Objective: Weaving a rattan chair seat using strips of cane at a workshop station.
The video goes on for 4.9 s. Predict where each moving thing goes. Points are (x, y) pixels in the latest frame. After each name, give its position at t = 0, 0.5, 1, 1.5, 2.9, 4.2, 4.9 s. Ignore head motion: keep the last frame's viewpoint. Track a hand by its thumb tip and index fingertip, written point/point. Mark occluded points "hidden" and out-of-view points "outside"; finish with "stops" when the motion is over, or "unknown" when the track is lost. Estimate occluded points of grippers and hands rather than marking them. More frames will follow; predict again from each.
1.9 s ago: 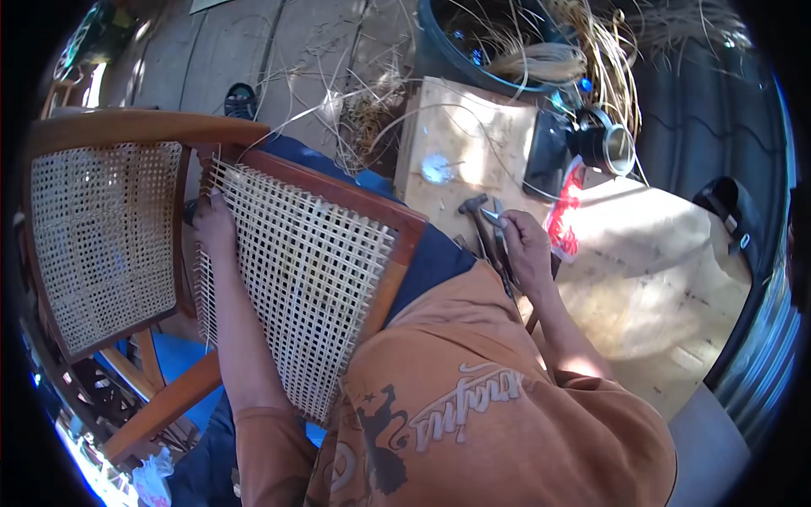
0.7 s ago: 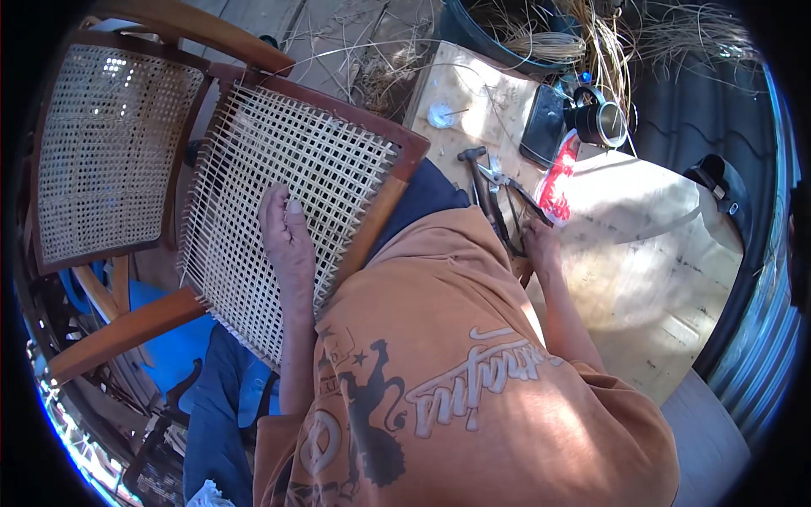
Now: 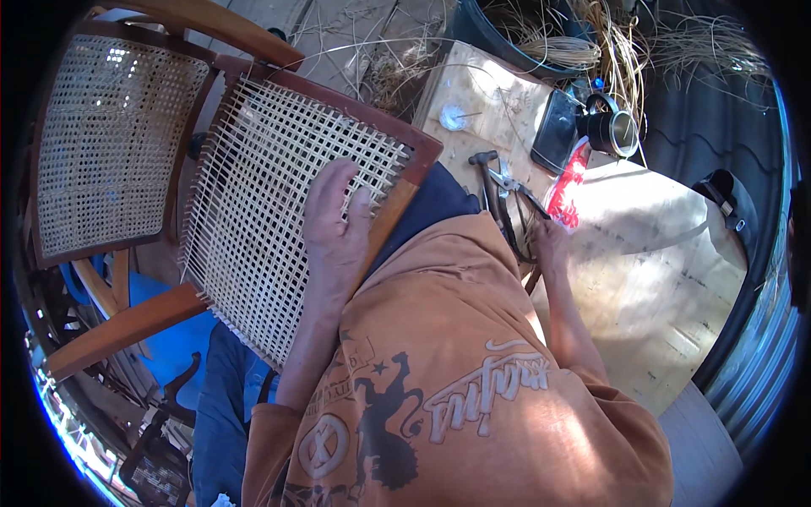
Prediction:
left hand: (359, 193)/(351, 169) (412, 208)/(414, 186) (471, 212)/(471, 205) (466, 214)/(465, 206) (383, 222)/(373, 225) (254, 110)/(226, 116) (261, 105)/(231, 116)
right hand: (534, 224)/(534, 228) (547, 241)/(543, 244) (531, 230)/(530, 222) (486, 219)/(482, 208) (410, 211)/(380, 203) (229, 100)/(228, 99) (234, 101)/(228, 104)

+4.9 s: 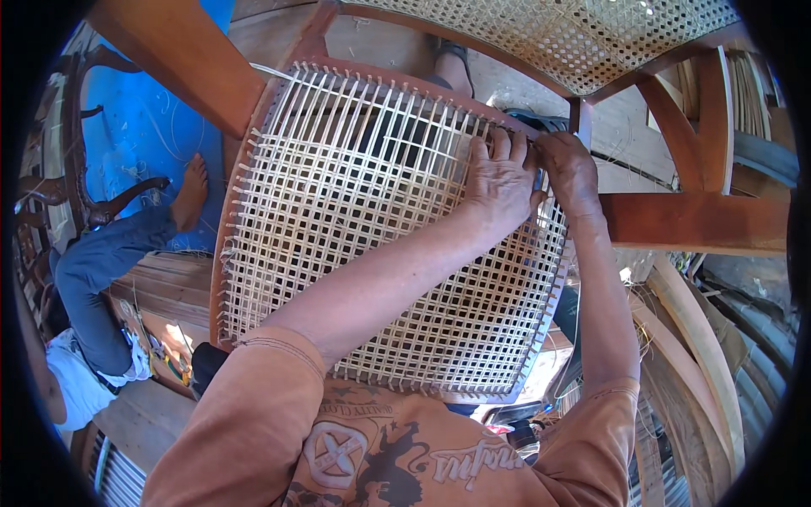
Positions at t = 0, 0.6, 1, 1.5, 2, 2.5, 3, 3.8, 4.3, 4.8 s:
dark-handled hammer: (474, 398) (474, 398) (474, 398) (474, 398) (474, 398) (474, 398) (473, 392) (527, 438) (562, 239) (545, 202)
left hand: (537, 193)/(525, 144) (536, 196)/(527, 148) (533, 246)/(530, 195) (479, 300)/(482, 273) (471, 297)/(483, 269) (459, 271)/(472, 244) (501, 163)/(507, 147) (511, 125)/(512, 124) (511, 127)/(514, 126) (520, 136)/(520, 132)
right hand: (544, 150)/(540, 138) (542, 147)/(535, 138) (543, 144)/(539, 137) (544, 143)/(539, 139) (543, 139)/(537, 129) (534, 415)/(539, 408) (458, 387)/(459, 390) (505, 434)/(514, 412) (546, 258)/(539, 252) (540, 212)/(537, 224)

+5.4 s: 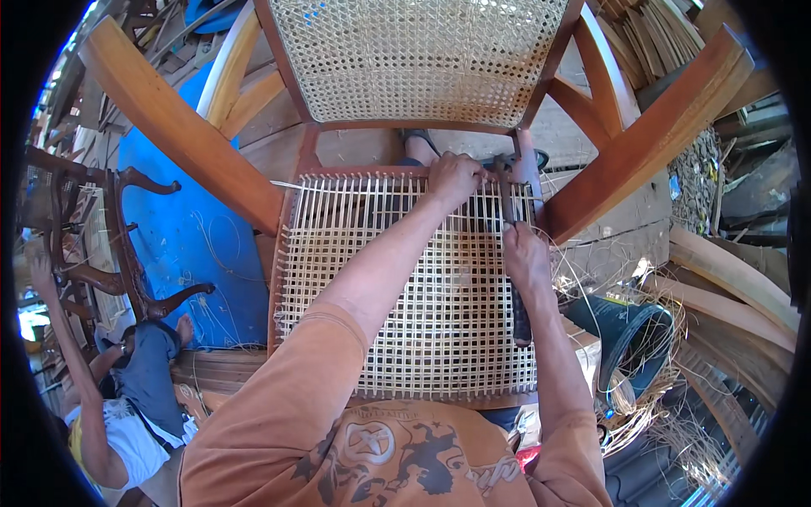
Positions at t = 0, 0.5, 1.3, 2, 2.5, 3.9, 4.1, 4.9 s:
dark-handled hammer: (509, 219) (568, 345) hidden hidden (518, 428) hidden hidden hidden
long thin cane strip: (570, 269) (570, 269) (570, 269) (570, 269) (570, 269) (570, 269) (570, 269) (477, 199)
left hand: (482, 179)/(480, 177) (452, 163)/(451, 156) (400, 219)/(396, 220) (398, 225)/(389, 226) (393, 210)/(381, 210) (391, 211)/(387, 211) (363, 210)/(360, 214) (470, 243)/(455, 222)
right hand: (513, 225)/(516, 234) (557, 359)/(553, 363) (532, 409)/(536, 405) (508, 342)/(508, 336) (503, 330)/(502, 323) (510, 266)/(511, 259) (459, 197)/(462, 189) (483, 206)/(481, 207)

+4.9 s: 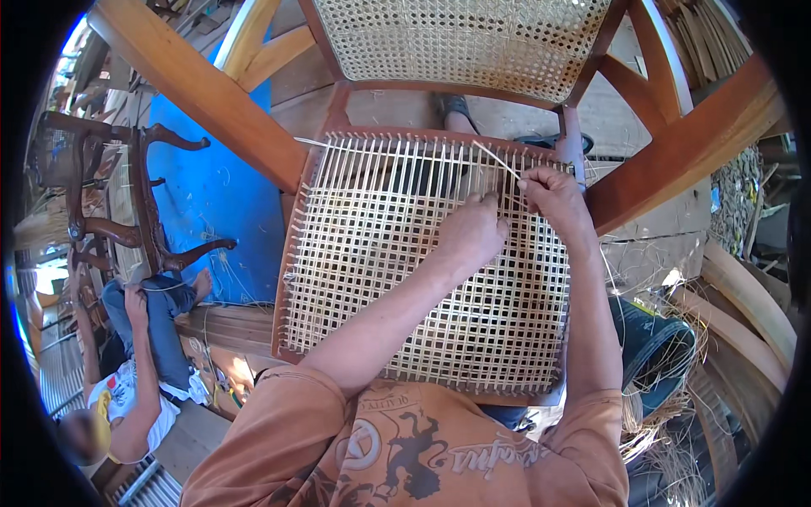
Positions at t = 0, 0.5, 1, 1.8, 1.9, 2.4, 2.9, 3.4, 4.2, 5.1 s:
long thin cane strip: (517, 176) (534, 190) (522, 195) (503, 186) (502, 186) (512, 189) (504, 188) (496, 186) (488, 182) (498, 187)
left hand: (504, 222)/(490, 197) (512, 225)/(500, 211) (488, 192)/(491, 182) (479, 199)/(470, 198) (482, 206)/(476, 194) (493, 211)/(486, 198) (476, 189)/(480, 183) (472, 188)/(464, 186) (456, 187)/(451, 190) (355, 174)/(354, 174)
right hand: (522, 184)/(520, 184) (530, 192)/(532, 194) (529, 193)/(530, 192) (514, 187)/(515, 186) (514, 187)/(515, 187) (522, 190)/(521, 192) (515, 186)/(520, 188) (509, 186)/(509, 183) (501, 181)/(508, 183) (502, 181)/(505, 175)

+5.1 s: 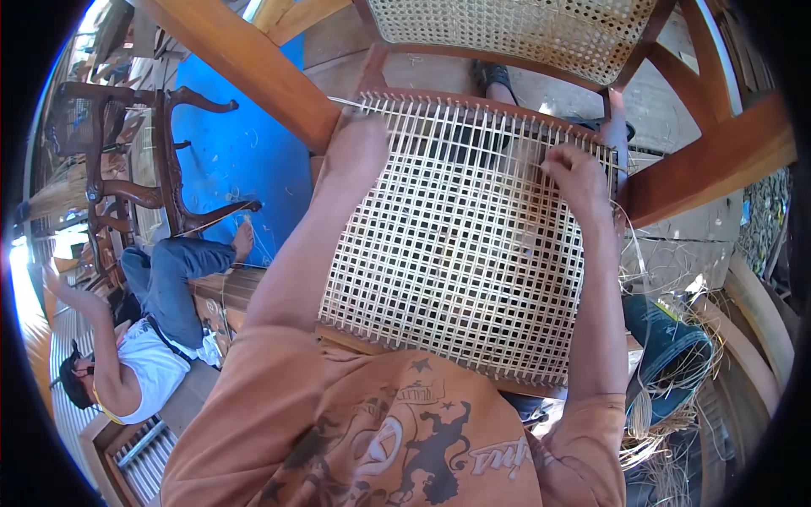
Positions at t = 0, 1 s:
long thin cane strip: (537, 165) (524, 136)
left hand: (390, 138)/(389, 138) (529, 159)/(513, 121)
right hand: (543, 159)/(546, 153) (527, 120)/(526, 112)

